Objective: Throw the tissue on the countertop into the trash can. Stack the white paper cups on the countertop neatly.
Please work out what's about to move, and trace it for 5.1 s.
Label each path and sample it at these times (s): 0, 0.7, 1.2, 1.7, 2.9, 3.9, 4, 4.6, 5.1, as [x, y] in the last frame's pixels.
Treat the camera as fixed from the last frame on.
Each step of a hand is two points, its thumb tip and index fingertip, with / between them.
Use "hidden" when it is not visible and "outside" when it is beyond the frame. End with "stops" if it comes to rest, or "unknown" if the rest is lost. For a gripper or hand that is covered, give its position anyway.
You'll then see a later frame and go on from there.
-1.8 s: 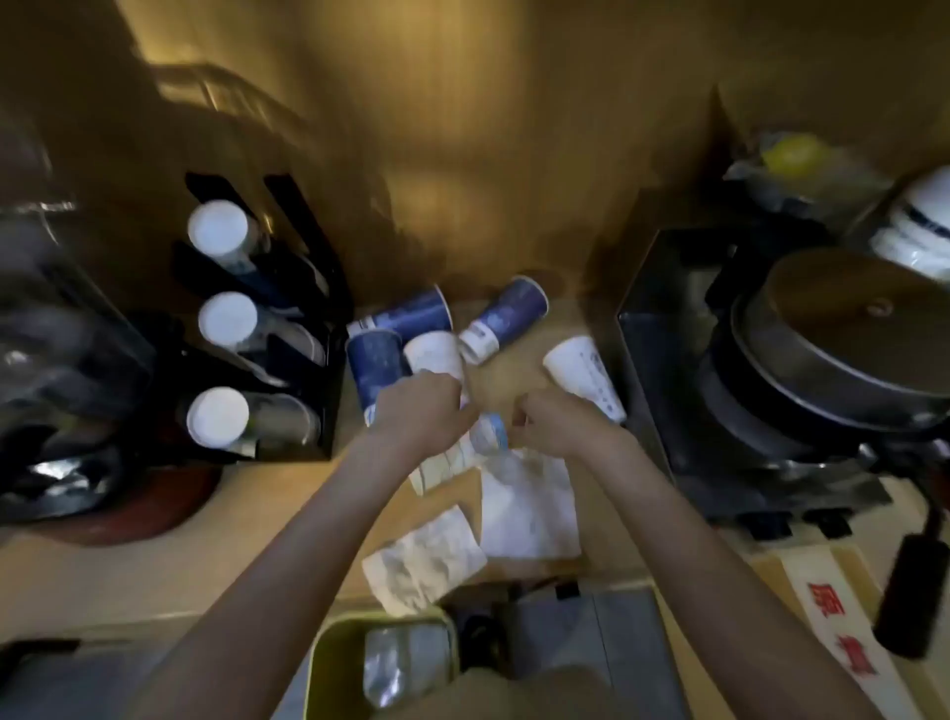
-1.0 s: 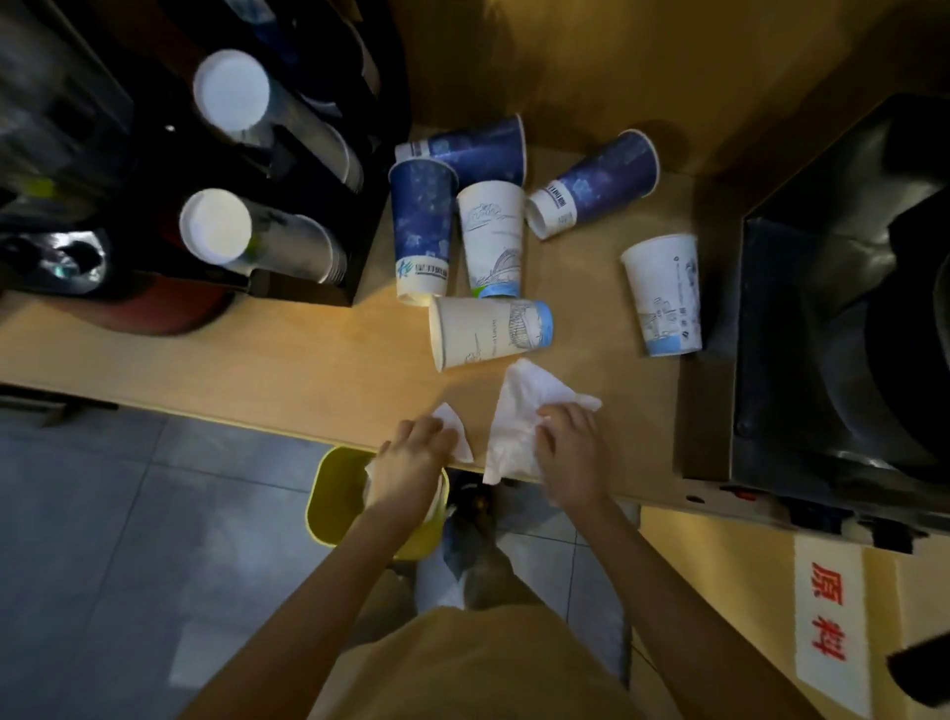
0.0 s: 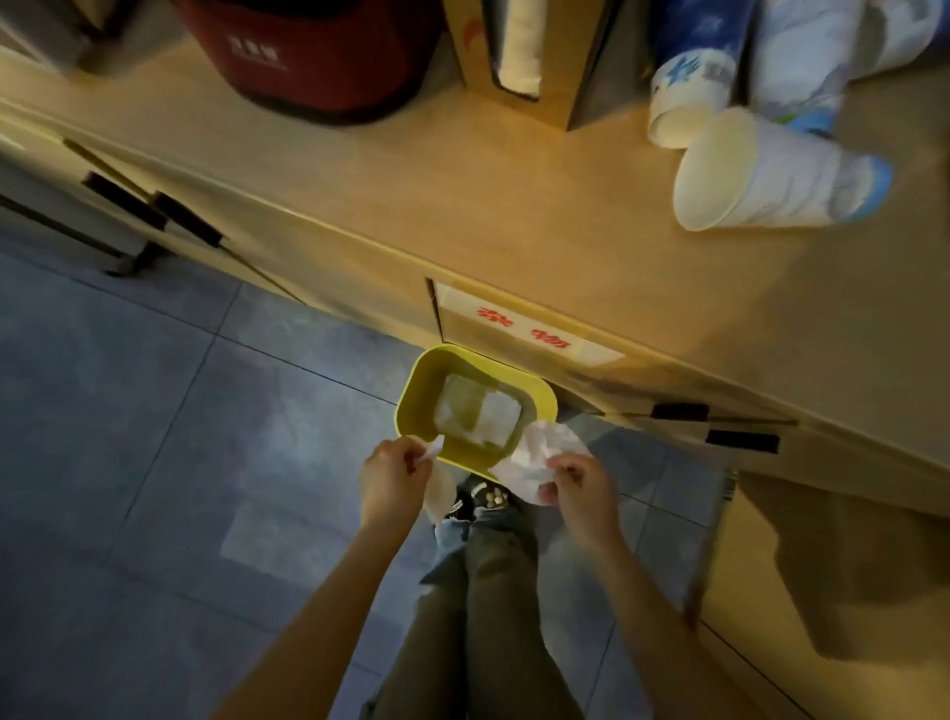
crumpled stained tissue: [435, 475] [438, 417] [464, 411] [464, 411] [464, 411] [464, 411] [464, 411] hidden hidden
white tissue: [537, 459] [494, 430] [490, 420] stops
white paper cup with blue base: [779, 175] [779, 175] [779, 175] [779, 175] [777, 207] outside outside outside [935, 157]
white paper cup with blue-green base: [803, 62] [803, 62] [803, 62] [803, 62] [797, 61] [940, 139] [897, 168] [871, 217] [912, 212]
left hand: [427, 456]/[425, 453] [461, 431]/[451, 415] [459, 410]/[454, 423] [561, 244]/[541, 255] [726, 283]/[746, 165] outside outside outside outside
right hand: [557, 470]/[541, 468] [491, 447]/[497, 432] [494, 405]/[491, 418] [594, 255]/[579, 279] [814, 63]/[828, 106] [904, 207]/outside [865, 224]/[913, 202] [862, 222]/[878, 220] [904, 227]/[926, 190]

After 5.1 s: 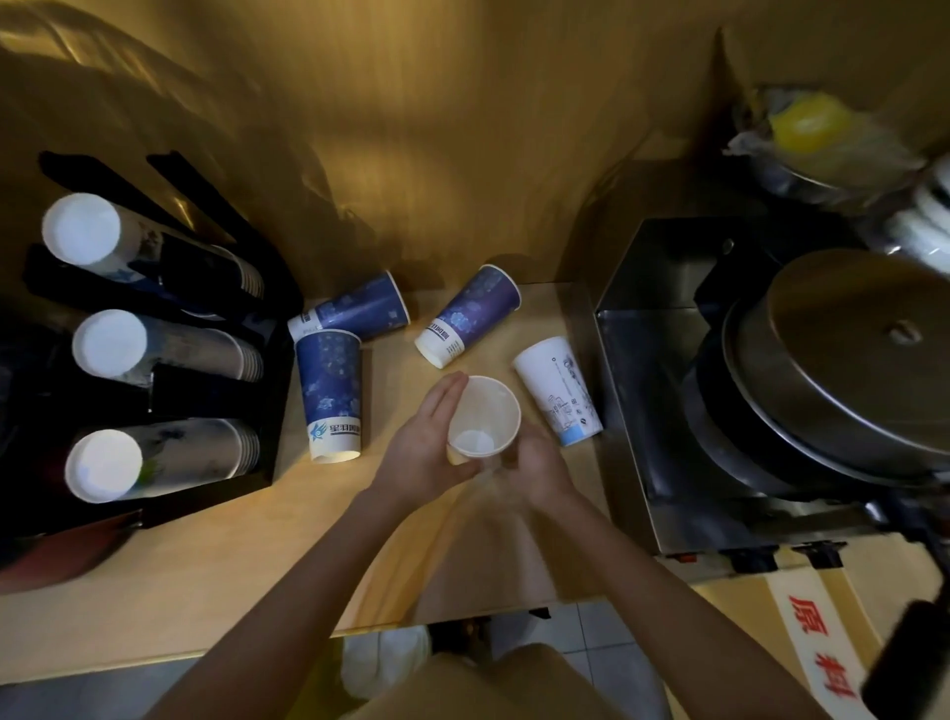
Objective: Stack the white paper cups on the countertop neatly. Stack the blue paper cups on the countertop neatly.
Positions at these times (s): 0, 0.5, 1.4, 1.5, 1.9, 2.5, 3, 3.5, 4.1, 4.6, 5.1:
white paper cup with blue base: [482, 417] [484, 421] [470, 447] [473, 448] hidden hidden hidden hidden hidden hidden hidden
white paper cup with blue-green base: [488, 453] [484, 441] [472, 456] [478, 457] [485, 435] [573, 418] [531, 417] [547, 396] stops
white paper cup with blue base: [558, 389] [548, 370] [494, 378] [488, 393] [486, 413] [577, 398] [539, 392] [553, 387] stops
blue paper cup: [331, 393] [331, 393] [331, 393] [331, 393] [331, 393] [331, 393] [331, 393] [331, 393] [334, 389] [336, 397] [359, 386]
blue paper cup: [355, 310] [355, 310] [355, 310] [355, 310] [355, 310] [355, 310] [355, 310] [355, 310] [346, 308] [351, 307] [388, 270]
left hand: [489, 464]/[465, 371] [491, 464]/[461, 374] [502, 463]/[465, 374] [500, 462]/[463, 377] [503, 460]/[461, 370] [583, 443]/[563, 361] [508, 412]/[497, 349] [356, 330]/[327, 300] [341, 367]/[284, 350] [342, 381]/[305, 377] [370, 415]/[322, 368]
right hand: [489, 463]/[498, 427] [528, 391]/[586, 344] [479, 430]/[533, 332] [481, 447]/[520, 356] [477, 455]/[509, 381] [563, 439]/[605, 371] [553, 370]/[570, 351] [446, 290]/[458, 287] [362, 287]/[385, 315] [367, 280]/[382, 311] [409, 253]/[429, 266]

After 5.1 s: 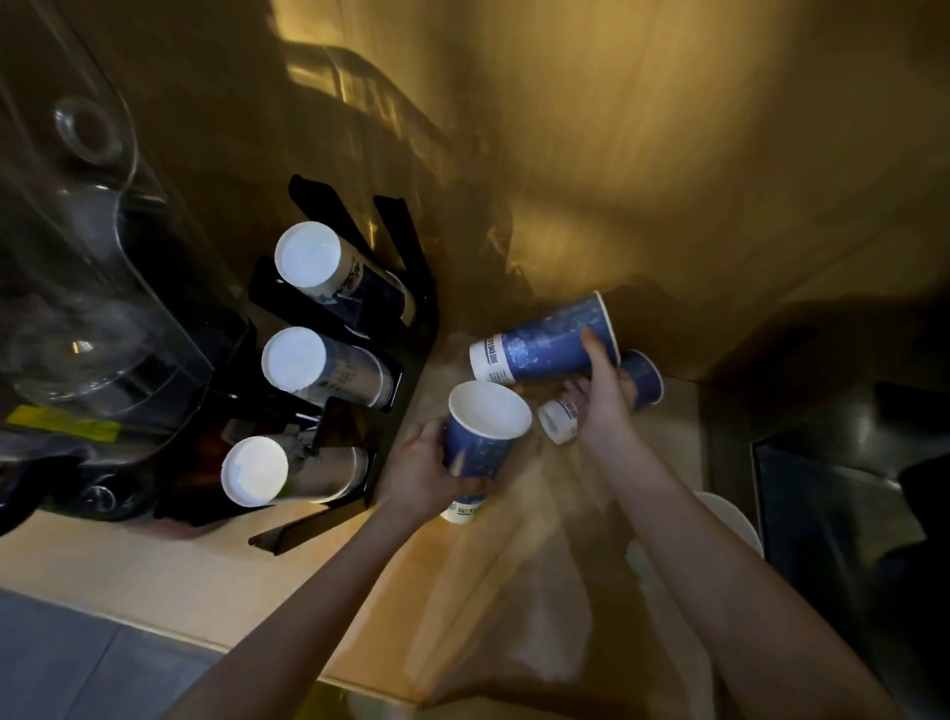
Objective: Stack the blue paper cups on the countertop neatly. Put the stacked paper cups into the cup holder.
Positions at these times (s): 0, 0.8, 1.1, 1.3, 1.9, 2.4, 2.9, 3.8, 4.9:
blue paper cup: [479, 445] [491, 497] [482, 511] [488, 511] [522, 476] [522, 454] [525, 455] [526, 460] [427, 298]
blue paper cup: [548, 343] [535, 465] [511, 485] [497, 476] [533, 439] [540, 421] [541, 421] [537, 454] [409, 435]
blue paper cup: [616, 392] [616, 392] [616, 392] [616, 392] [613, 397] [612, 390] [656, 326] [539, 417] [448, 429]
left hand: [488, 486]/[452, 419] [500, 536]/[471, 447] [501, 534]/[469, 444] [502, 535]/[466, 449] [530, 502]/[501, 422] [534, 479]/[510, 411] [536, 488]/[513, 409] [537, 484]/[508, 407] [397, 327]/[414, 251]
right hand: [576, 334]/[587, 347] [528, 469]/[598, 371] [501, 514]/[553, 426] [501, 527]/[539, 443] [622, 384]/[618, 402] [609, 375]/[611, 395] [678, 319]/[656, 332] [550, 463]/[571, 393] [447, 349]/[414, 350]

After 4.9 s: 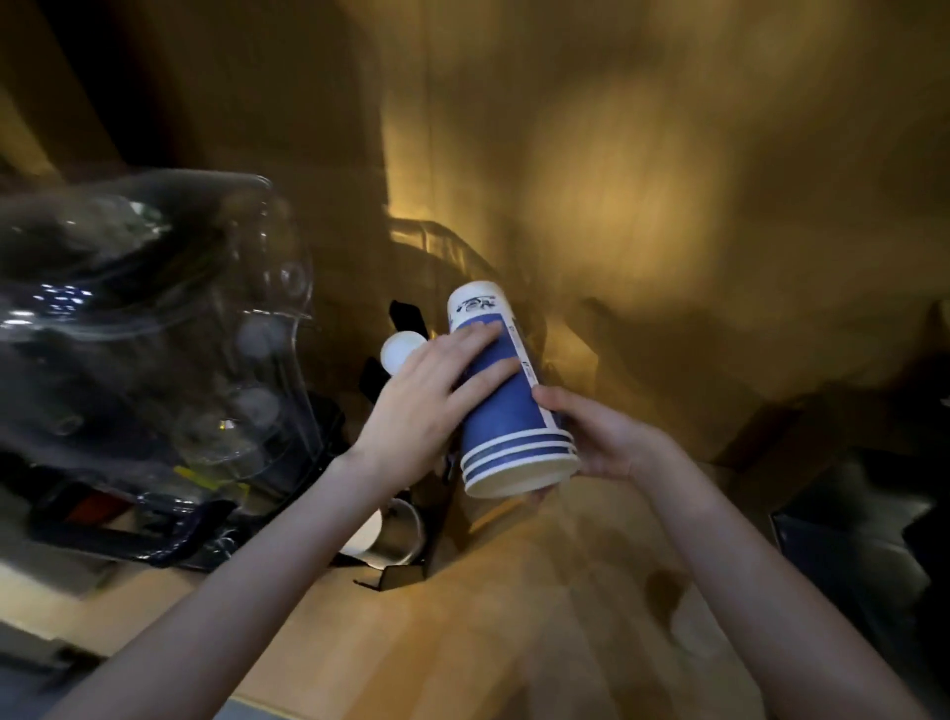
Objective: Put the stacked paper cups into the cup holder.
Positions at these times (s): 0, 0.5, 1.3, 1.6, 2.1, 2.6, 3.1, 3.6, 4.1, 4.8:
white paper cup with blue-green base: [698, 621] [698, 621] [698, 621] [698, 621] [698, 621] [698, 621] [698, 621] [725, 621] [614, 484] [418, 460]
white paper cup with blue base: [733, 591] [733, 591] [733, 591] [733, 591] [733, 591] [733, 591] [733, 591] [744, 596] [635, 505] [352, 506]
blue paper cup: [502, 379] [404, 268] [406, 316] [413, 336] [413, 343] [413, 357] stops
left hand: [487, 396]/[503, 346] [397, 294]/[328, 171] [411, 313]/[380, 251] [422, 344]/[397, 295] [422, 353]/[395, 315] [541, 389]/[535, 332] [703, 551]/[681, 492] [701, 570]/[683, 609] [599, 472]/[634, 534] [392, 546]/[392, 436]
right hand: [536, 401]/[492, 416] [378, 356]/[421, 269] [396, 356]/[428, 290] [414, 353]/[430, 302] [419, 358]/[430, 320] [535, 399]/[542, 345] [741, 563]/[773, 526] [773, 600]/[763, 598] [668, 515]/[661, 493] [376, 530]/[414, 455]

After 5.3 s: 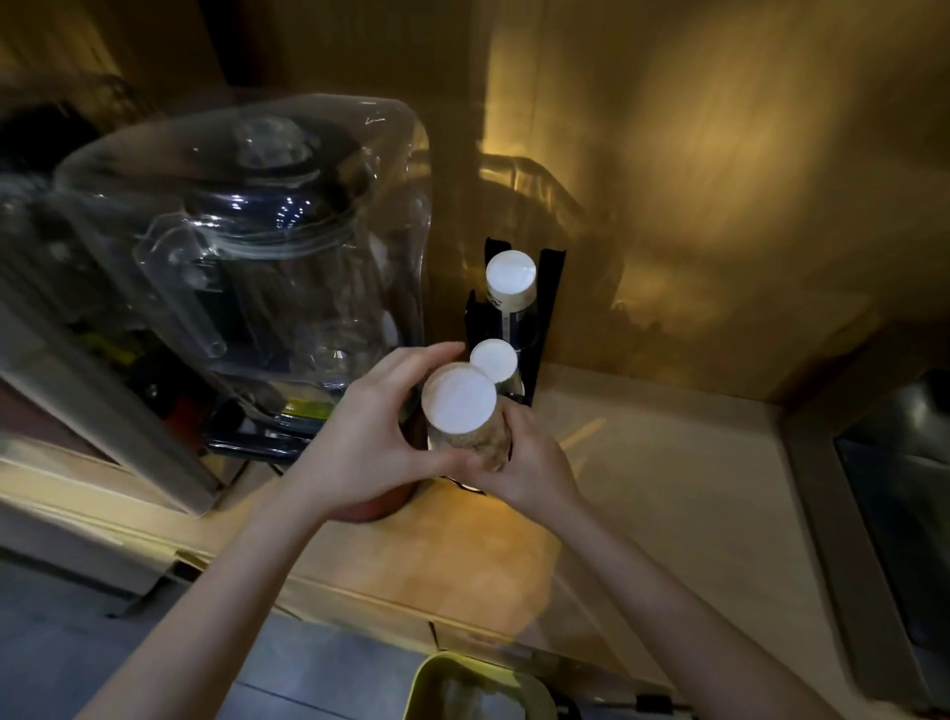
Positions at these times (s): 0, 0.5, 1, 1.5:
white paper cup with blue-green base: [465, 413] [470, 437] [471, 443] [476, 449]
left hand: [482, 461]/[471, 345] [474, 465]/[466, 384] [482, 466]/[465, 402] [507, 442]/[475, 398]
right hand: [443, 465]/[481, 394] [453, 474]/[487, 401] [486, 449]/[484, 412] [503, 422]/[496, 404]

